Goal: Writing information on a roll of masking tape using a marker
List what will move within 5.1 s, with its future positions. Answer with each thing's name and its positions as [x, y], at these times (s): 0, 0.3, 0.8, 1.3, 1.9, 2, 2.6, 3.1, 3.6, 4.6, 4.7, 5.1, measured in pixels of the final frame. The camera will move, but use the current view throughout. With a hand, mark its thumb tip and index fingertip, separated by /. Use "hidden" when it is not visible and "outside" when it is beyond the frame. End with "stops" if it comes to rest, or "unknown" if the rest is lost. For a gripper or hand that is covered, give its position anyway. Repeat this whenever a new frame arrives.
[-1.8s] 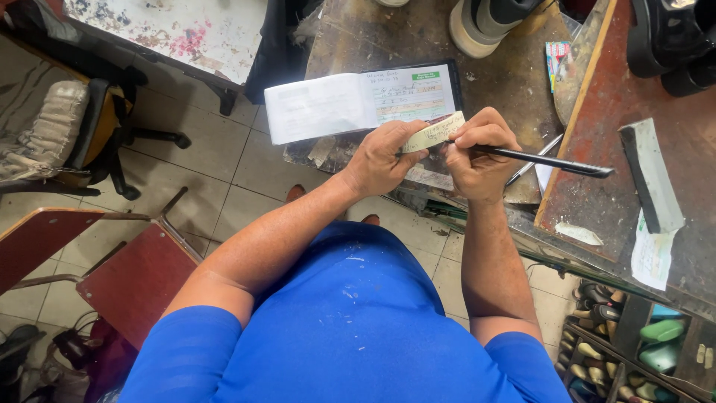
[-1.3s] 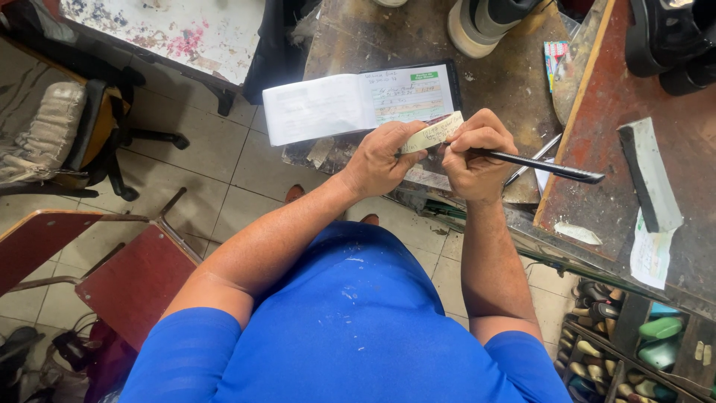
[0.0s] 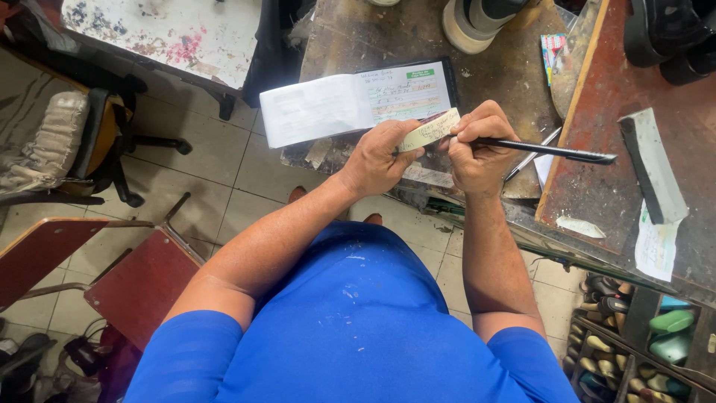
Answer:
black marker: [533, 148] [535, 146] [536, 148] [538, 145] [540, 144] [539, 144] [542, 140] [539, 142] [539, 142] [542, 143] stops
left hand: [424, 149]/[424, 122] [422, 150]/[423, 127] [422, 150]/[422, 129] [423, 149]/[423, 129] [423, 149]/[424, 130] [423, 149]/[424, 131] [421, 150]/[421, 135] [423, 150]/[421, 138] stops
right hand: [451, 130]/[462, 142] [452, 129]/[467, 141] [454, 128]/[468, 140] [455, 129]/[470, 142] [457, 128]/[473, 139] stops

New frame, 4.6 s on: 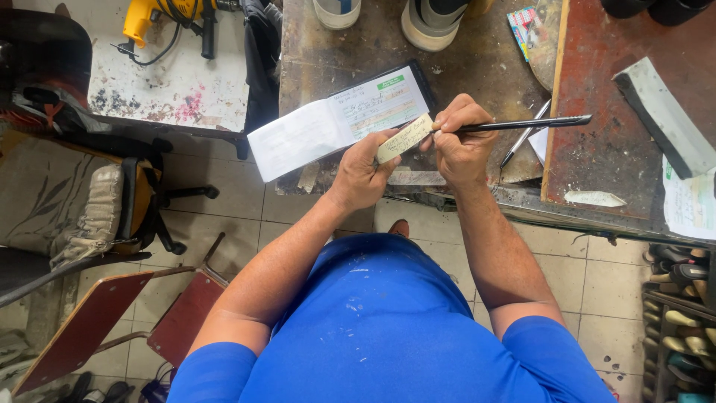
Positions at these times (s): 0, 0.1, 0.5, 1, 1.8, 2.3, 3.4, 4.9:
black marker: [511, 125] [512, 125] [514, 121] [513, 122] [512, 126] [510, 124] [502, 132] [451, 164]
right hand: [430, 128]/[445, 135] [430, 128]/[445, 135] [432, 127]/[447, 134] [431, 125]/[447, 131] [433, 128]/[449, 133] [434, 126]/[449, 129] [422, 135]/[435, 139] [418, 140]/[420, 133]

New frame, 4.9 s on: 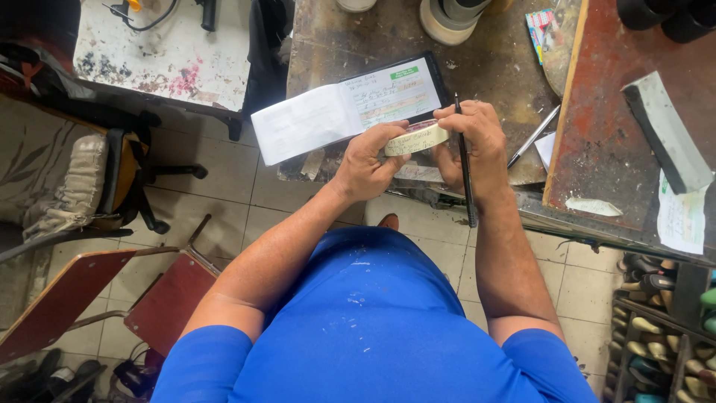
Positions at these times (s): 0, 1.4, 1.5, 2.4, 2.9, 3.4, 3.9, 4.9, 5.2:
black marker: [465, 161] [518, 147] [517, 142] [514, 155] [511, 155] [507, 157] [509, 156] [513, 154] [515, 155]
left hand: [408, 153]/[408, 139] [406, 157]/[397, 152] [406, 159]/[399, 148] [413, 164]/[406, 150] stops
right hand: [433, 134]/[437, 127] [442, 139]/[451, 144] [440, 139]/[450, 143] [442, 138]/[455, 146] [438, 137]/[451, 145] [436, 138]/[448, 147] [435, 141]/[448, 149] [441, 134]/[452, 143] [444, 134]/[454, 145]

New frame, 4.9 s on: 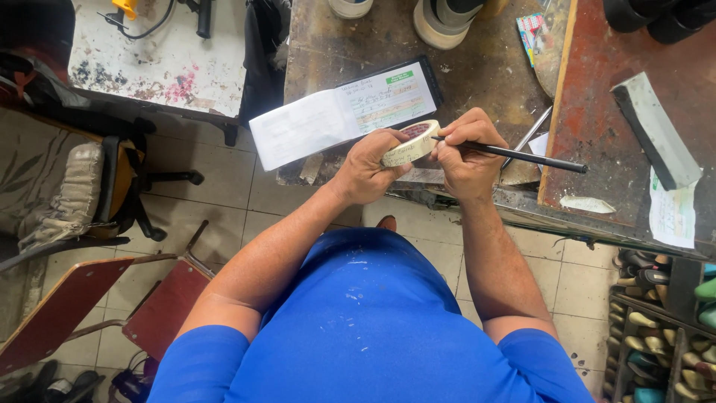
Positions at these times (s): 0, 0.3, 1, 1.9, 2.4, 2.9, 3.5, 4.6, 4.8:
roll of masking tape: [412, 142] [412, 142] [412, 142] [417, 146] [431, 152] [411, 151] [410, 157] stops
black marker: [510, 153] [512, 155] [512, 152] [465, 163] [476, 174] [500, 175] [509, 175] [502, 186] [502, 187]
left hand: [411, 163]/[401, 156] [412, 162]/[402, 156] [412, 162]/[403, 156] [418, 163]/[409, 154] [425, 164]/[417, 144] [413, 168]/[402, 153] [406, 170]/[396, 168] stops
right hand: [439, 136]/[450, 144] [442, 135]/[452, 146] [443, 132]/[454, 143] [433, 142]/[446, 134] [445, 152]/[460, 144] [470, 152]/[467, 145] [439, 156]/[449, 163] [435, 163]/[441, 172] [435, 164]/[442, 173]

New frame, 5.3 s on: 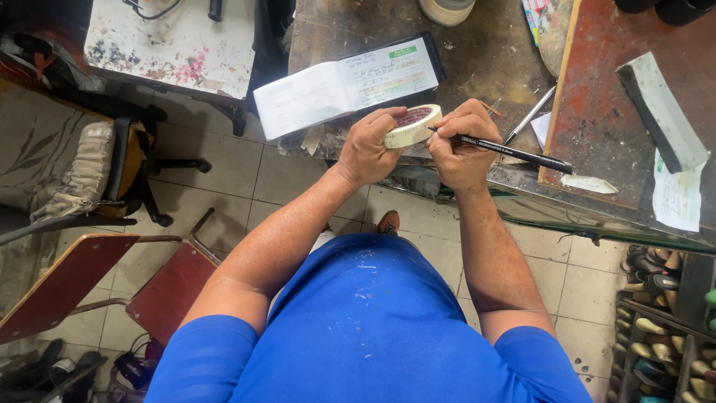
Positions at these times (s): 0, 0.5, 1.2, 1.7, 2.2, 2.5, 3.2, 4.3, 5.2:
black marker: [500, 149] [501, 148] [503, 148] [514, 137] [506, 148] [501, 144] [501, 143] [506, 139] [508, 135]
left hand: [402, 139]/[393, 138] [402, 139]/[392, 138] [402, 139]/[390, 139] [413, 144]/[401, 138] [413, 139]/[405, 130] [413, 139]/[398, 132] stops
right hand: [434, 128]/[441, 136] [436, 126]/[444, 135] [438, 124]/[446, 134] [446, 126]/[459, 131] [439, 124]/[449, 131] [436, 122]/[447, 129] [435, 121]/[445, 130] [441, 117]/[450, 128] [441, 114]/[452, 125]

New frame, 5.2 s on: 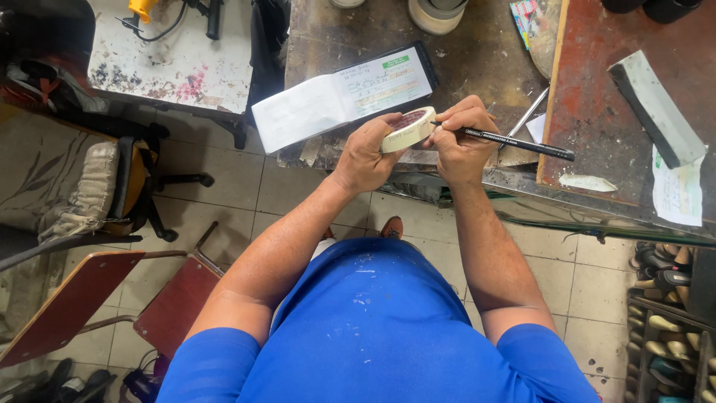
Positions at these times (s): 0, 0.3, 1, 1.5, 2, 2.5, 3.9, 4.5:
black marker: [502, 139] [507, 134] [504, 140] [489, 145] [486, 142] [484, 143] [491, 142] [492, 137]
left hand: [407, 143]/[391, 143] [407, 143]/[392, 143] [408, 144]/[399, 120] stops
right hand: [436, 121]/[447, 131] [438, 122]/[452, 130] [432, 130]/[445, 134] [422, 131]/[429, 135] [421, 129]/[426, 136] [420, 130]/[424, 137] [426, 127]/[432, 135] [425, 126]/[432, 133]

